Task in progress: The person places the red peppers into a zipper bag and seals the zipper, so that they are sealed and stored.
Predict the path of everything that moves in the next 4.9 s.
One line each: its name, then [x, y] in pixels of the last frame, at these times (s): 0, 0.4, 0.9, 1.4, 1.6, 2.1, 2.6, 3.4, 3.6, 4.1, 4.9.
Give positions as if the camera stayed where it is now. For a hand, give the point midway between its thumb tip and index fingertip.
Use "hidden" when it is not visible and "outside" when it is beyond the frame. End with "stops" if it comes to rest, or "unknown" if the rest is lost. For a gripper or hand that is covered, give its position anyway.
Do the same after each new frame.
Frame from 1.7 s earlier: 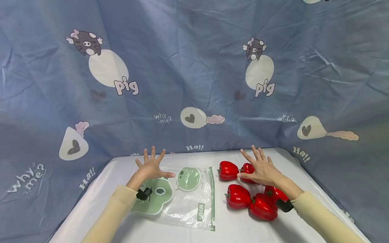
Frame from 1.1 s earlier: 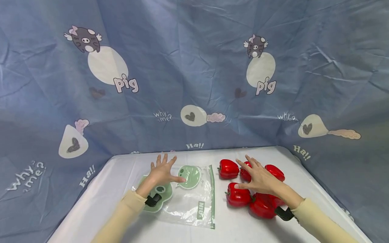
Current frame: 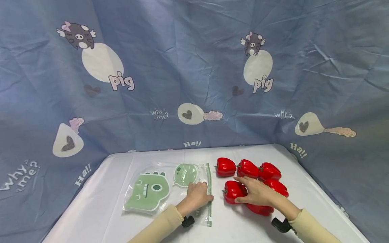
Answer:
clear zipper bag with green dinosaur: [170, 192] [163, 190] [159, 188] [156, 186] [155, 185] [156, 188] [158, 189] [158, 188] [158, 188] [161, 188] [163, 188]
red bell pepper: [235, 192] [235, 192] [231, 192] [227, 192] [226, 190] [219, 186] [208, 186] [206, 194] [206, 194] [205, 195] [202, 196]
left hand: [205, 197] [198, 197] [189, 190] [186, 186] [185, 186] [187, 193] [189, 194] [187, 188] [188, 188] [191, 189] [196, 191]
right hand: [231, 189] [234, 191] [230, 190] [225, 191] [224, 190] [217, 185] [207, 186] [205, 192] [205, 192] [203, 193] [199, 194]

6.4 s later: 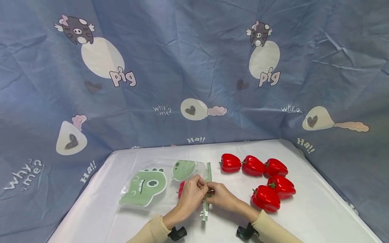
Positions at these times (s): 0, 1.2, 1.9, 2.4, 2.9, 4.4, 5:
red bell pepper: [266, 198] [266, 198] [266, 198] [266, 198] [267, 199] [261, 199] [251, 191]
right hand: [197, 196] [225, 191] [249, 188] [262, 190] [266, 193] [260, 197] [250, 189]

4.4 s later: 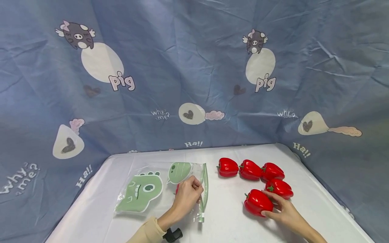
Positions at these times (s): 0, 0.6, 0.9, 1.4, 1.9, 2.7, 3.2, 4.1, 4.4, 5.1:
red bell pepper: [184, 192] [184, 192] [184, 192] [184, 192] [184, 192] [184, 192] [180, 194] [173, 194] [170, 195] [165, 195]
red bell pepper: [259, 203] [249, 194] [243, 192] [229, 188] [222, 186] [212, 190] [208, 193] [202, 197] [199, 198] [191, 200]
right hand: [258, 201] [248, 193] [241, 191] [228, 186] [220, 183] [210, 187] [205, 190] [200, 194] [197, 198] [194, 201]

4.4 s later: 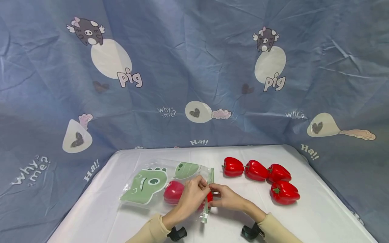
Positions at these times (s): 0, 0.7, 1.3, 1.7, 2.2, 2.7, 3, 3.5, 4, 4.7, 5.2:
red bell pepper: [204, 197] [196, 198] hidden hidden hidden hidden hidden hidden hidden hidden hidden
right hand: [202, 196] [199, 199] [199, 199] [201, 198] [208, 194] [216, 189] [218, 188] [230, 186] [245, 185] [265, 183] [281, 183]

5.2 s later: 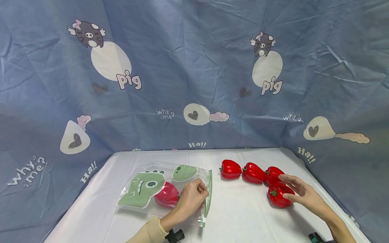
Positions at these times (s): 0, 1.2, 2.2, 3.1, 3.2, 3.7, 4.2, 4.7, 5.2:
red bell pepper: [281, 195] [282, 195] [279, 192] [271, 190] [270, 189] [261, 188] [251, 185] [239, 187] [227, 190]
right hand: [278, 185] [283, 192] [279, 190] [272, 186] [270, 186] [262, 184] [251, 182] [238, 184] [226, 186]

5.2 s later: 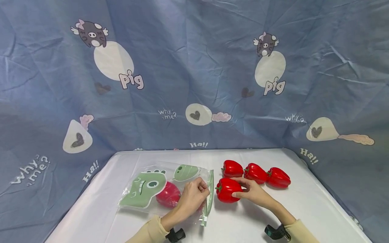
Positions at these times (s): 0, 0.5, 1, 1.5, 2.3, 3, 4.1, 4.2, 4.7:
red bell pepper: [168, 194] [168, 194] [168, 194] [168, 194] [161, 194] [155, 193] [150, 194] stops
red bell pepper: hidden hidden hidden hidden [183, 199] [176, 200] [169, 201] stops
red bell pepper: [229, 190] [224, 194] [218, 196] [216, 198] [210, 201] [204, 201] [197, 204] [197, 204] hidden
right hand: [228, 187] [222, 190] [216, 192] [215, 195] [208, 197] [202, 199] [199, 203] [199, 202] [204, 199]

